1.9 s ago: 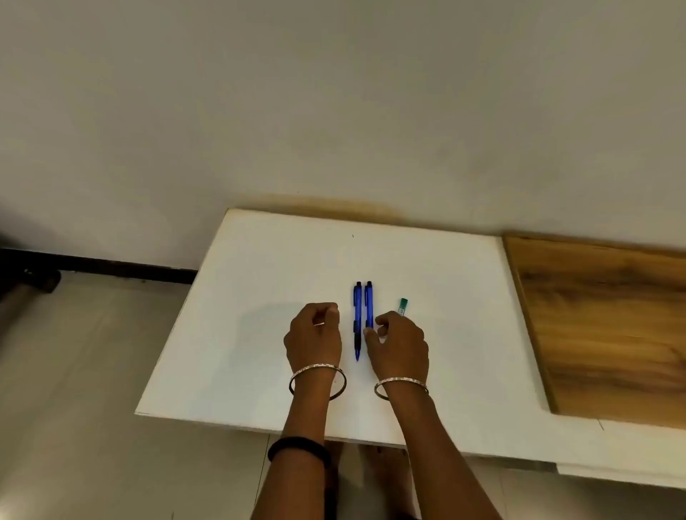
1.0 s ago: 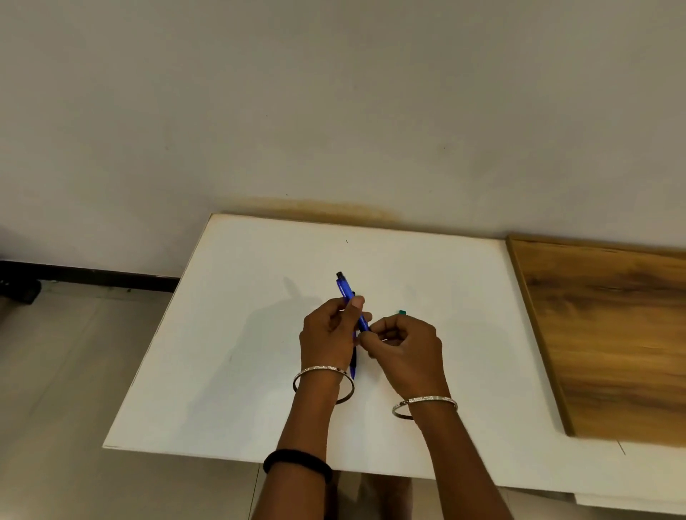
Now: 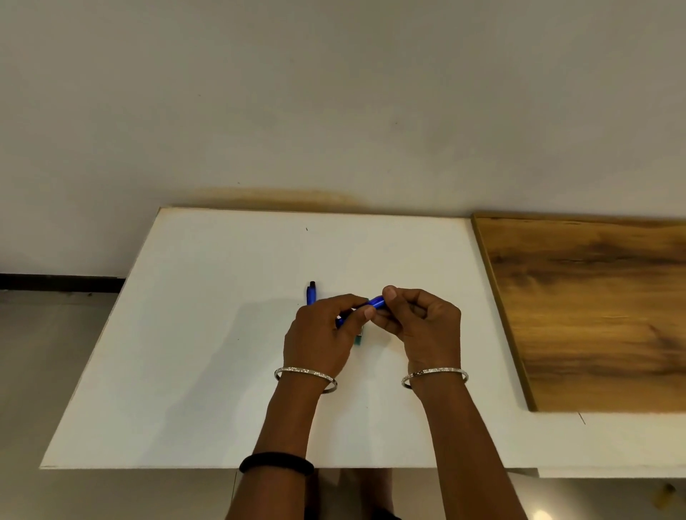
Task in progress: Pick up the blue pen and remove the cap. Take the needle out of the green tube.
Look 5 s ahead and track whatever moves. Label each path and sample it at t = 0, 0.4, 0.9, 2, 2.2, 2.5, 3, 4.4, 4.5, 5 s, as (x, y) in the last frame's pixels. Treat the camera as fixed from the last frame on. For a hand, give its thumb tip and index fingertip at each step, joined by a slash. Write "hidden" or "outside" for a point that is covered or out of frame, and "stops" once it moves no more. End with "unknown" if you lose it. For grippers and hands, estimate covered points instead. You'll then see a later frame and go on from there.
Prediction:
blue mechanical pencil with black grip: (354, 312) (343, 313) (336, 309) (339, 312) (338, 307) (332, 305) (328, 304) (316, 308) (315, 308) (329, 314)
green translucent lead tube: (359, 330) (359, 330) (359, 330) (359, 330) (359, 330) (359, 330) (359, 330) (342, 303) (340, 304) (352, 313)
small green tube cap: (364, 301) (364, 301) (364, 301) (364, 301) (364, 301) (364, 301) (364, 301) (342, 278) (341, 279) (373, 300)
left hand: (369, 303)/(368, 296) (360, 302)/(357, 298) (355, 301)/(352, 298) (356, 303)/(355, 304) (354, 295)/(353, 299) (343, 290)/(343, 295) (339, 289)/(339, 296) (343, 291)/(340, 294) (343, 291)/(342, 298) (357, 306)/(352, 307)
right hand: (388, 288)/(385, 291) (405, 288)/(410, 298) (392, 318)/(406, 306) (417, 295)/(415, 296) (415, 313)/(415, 306) (408, 320)/(409, 308) (365, 309)/(379, 320) (345, 310)/(343, 311) (352, 305)/(352, 307) (374, 287)/(370, 292)

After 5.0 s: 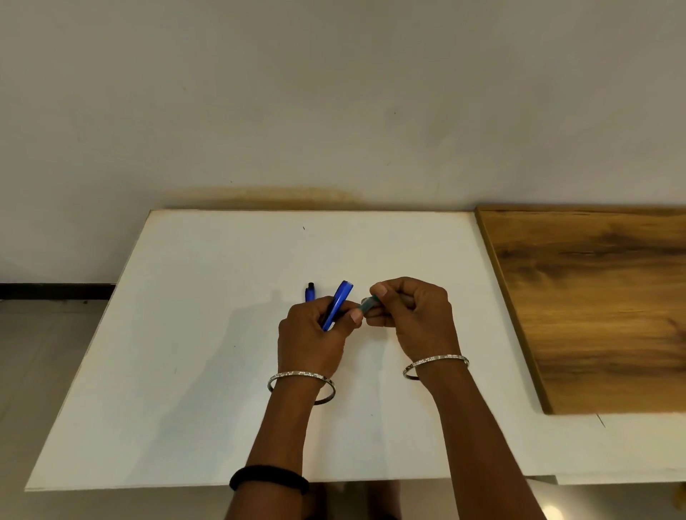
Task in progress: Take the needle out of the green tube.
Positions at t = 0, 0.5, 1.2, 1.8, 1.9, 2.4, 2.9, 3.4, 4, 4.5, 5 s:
blue mechanical pencil with black grip: (330, 316) (319, 314) (324, 319) (315, 311) (316, 311) (322, 319) (321, 320) (321, 321) (322, 323) (323, 324) (335, 328)
green translucent lead tube: (355, 314) (345, 308) (346, 314) (343, 311) (344, 311) (352, 312) (351, 313) (351, 315) (351, 319) (349, 326) (354, 335)
small green tube cap: (376, 300) (371, 311) hidden hidden hidden hidden (377, 317) stops
thin pencil lead: hidden hidden hidden hidden hidden hidden hidden (369, 299) (371, 299) (372, 302) (405, 295)
left hand: (359, 307)/(354, 309) (347, 302)/(345, 301) (354, 306)/(346, 301) (348, 299)/(338, 295) (348, 300)/(338, 295) (354, 308)/(348, 308) (355, 308)/(347, 309) (356, 309)/(344, 309) (360, 313)/(350, 313) (359, 314)/(350, 317) (359, 324)/(345, 329)
right hand: (377, 287)/(373, 292) (369, 316)/(373, 312) (368, 309)/(361, 302) (371, 316)/(364, 307) (372, 316)/(366, 308) (379, 302)/(378, 294) (383, 292)/(378, 291) (383, 287)/(378, 285) (384, 276)/(381, 285) (394, 276)/(389, 283) (441, 275)/(431, 280)

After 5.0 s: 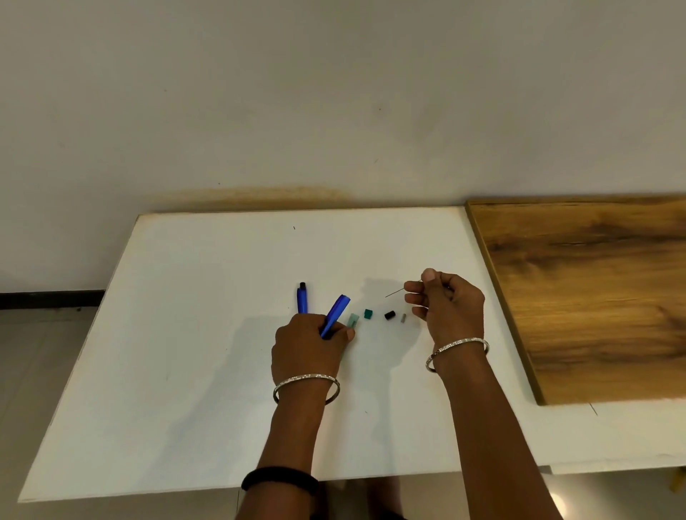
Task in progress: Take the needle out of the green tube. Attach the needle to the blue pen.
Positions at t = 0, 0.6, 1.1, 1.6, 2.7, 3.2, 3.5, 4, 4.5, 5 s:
blue mechanical pencil with black grip: (327, 327) (344, 318) (343, 312) (341, 313) (340, 309) (344, 312) (344, 313) (344, 315) stops
thin pencil lead: (397, 292) (388, 280) (383, 279) (374, 283) hidden hidden hidden hidden hidden hidden
tiny grey eraser plug: (404, 318) (404, 318) (404, 318) (404, 318) hidden (382, 278) (376, 282) (377, 286) stops
left hand: (351, 322)/(337, 327) (374, 301)/(351, 324) (372, 301)/(355, 307) (371, 301)/(352, 301) (362, 291)/(371, 286) (367, 298)/(368, 292) (366, 296)/(371, 291) (368, 299)/(370, 292) (369, 300)/(375, 292) (369, 303)/(369, 295)
right hand: (431, 270)/(421, 275) (426, 253)/(415, 259) (421, 248)/(411, 255) (394, 259)/(388, 266) (401, 317)/(403, 317) (389, 276)/(387, 273) (386, 282)/(382, 277) (387, 287)/(382, 284) (388, 287)/(383, 286) (385, 294)/(381, 293)

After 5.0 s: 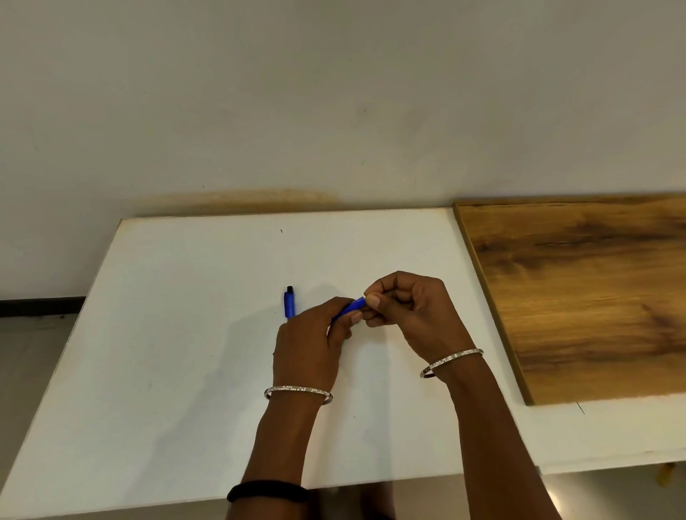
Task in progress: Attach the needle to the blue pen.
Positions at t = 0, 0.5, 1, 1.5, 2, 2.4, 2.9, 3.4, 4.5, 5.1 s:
blue mechanical pencil with black grip: (336, 319) (328, 318) (320, 317) (316, 317) (319, 322) (323, 321) (360, 298) (438, 307) stops
small black pencil cap: (377, 318) (377, 318) (362, 314) (368, 309) (354, 297) (355, 299) (419, 293) (490, 287) (495, 280) (495, 280)
tiny grey eraser plug: (361, 290) (356, 291) (345, 291) (343, 291) hidden hidden hidden hidden hidden hidden
left hand: (355, 306)/(356, 299) (348, 301)/(351, 302) (339, 303)/(333, 299) (335, 304)/(329, 302) (340, 308)/(337, 303) (344, 307)/(341, 301) (346, 291)/(359, 298) (379, 333)/(390, 328) (378, 331)/(391, 324) (378, 331)/(391, 322)
right hand: (371, 297)/(368, 296) (380, 309)/(389, 306) (371, 323)/(374, 306) (363, 311)/(367, 303) (362, 297)/(356, 285) (359, 300)/(354, 290) (403, 260)/(385, 264) (482, 270)/(471, 293) (481, 261)/(466, 268) (478, 261)/(466, 267)

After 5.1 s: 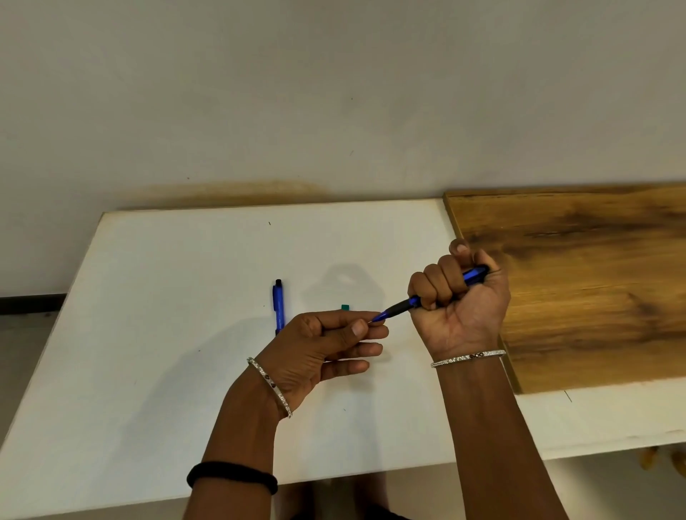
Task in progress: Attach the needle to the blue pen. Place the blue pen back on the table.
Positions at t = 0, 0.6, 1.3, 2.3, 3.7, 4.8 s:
blue mechanical pencil with black grip: (431, 295) (430, 297) (432, 295) (404, 266) (241, 296) hidden
blue mechanical pencil with black grip: (280, 324) (280, 324) (280, 324) (280, 324) (280, 324) (302, 311)
small black pencil cap: (485, 270) (482, 274) (484, 271) (448, 235) (227, 247) hidden
left hand: (366, 323)/(380, 314) (365, 322)/(379, 312) (365, 320)/(379, 310) (285, 296)/(288, 297) (241, 290)/(249, 295) (336, 293)/(323, 287)
right hand: (468, 252)/(455, 257) (473, 256)/(453, 258) (476, 252)/(454, 258) (419, 240)/(394, 252) (274, 306)/(296, 301) (330, 278)/(330, 279)

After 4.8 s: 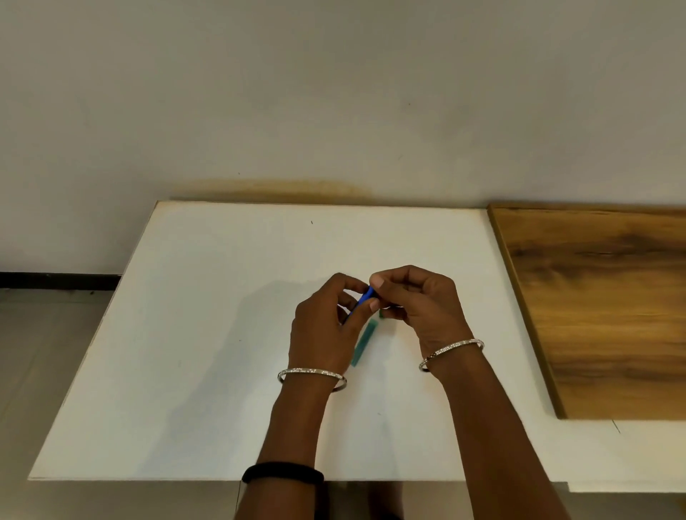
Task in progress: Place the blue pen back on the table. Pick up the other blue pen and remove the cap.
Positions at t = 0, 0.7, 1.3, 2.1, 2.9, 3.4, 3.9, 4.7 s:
blue mechanical pencil with black grip: (352, 312) (366, 316) (350, 309) (355, 312) (358, 309) (351, 308) (342, 303) (329, 311)
left hand: (381, 296)/(368, 289) (387, 303)/(381, 303) (367, 298)/(364, 295) (373, 301)/(367, 298) (374, 297)/(371, 294) (366, 293)/(363, 291) (352, 284)/(349, 285) (350, 289)/(345, 289)
right hand: (375, 281)/(374, 282) (394, 287)/(391, 293) (406, 293)/(410, 294) (381, 283)/(379, 286) (423, 298)/(424, 295) (415, 307)/(424, 294) (351, 319)/(380, 334) (351, 325)/(375, 329)

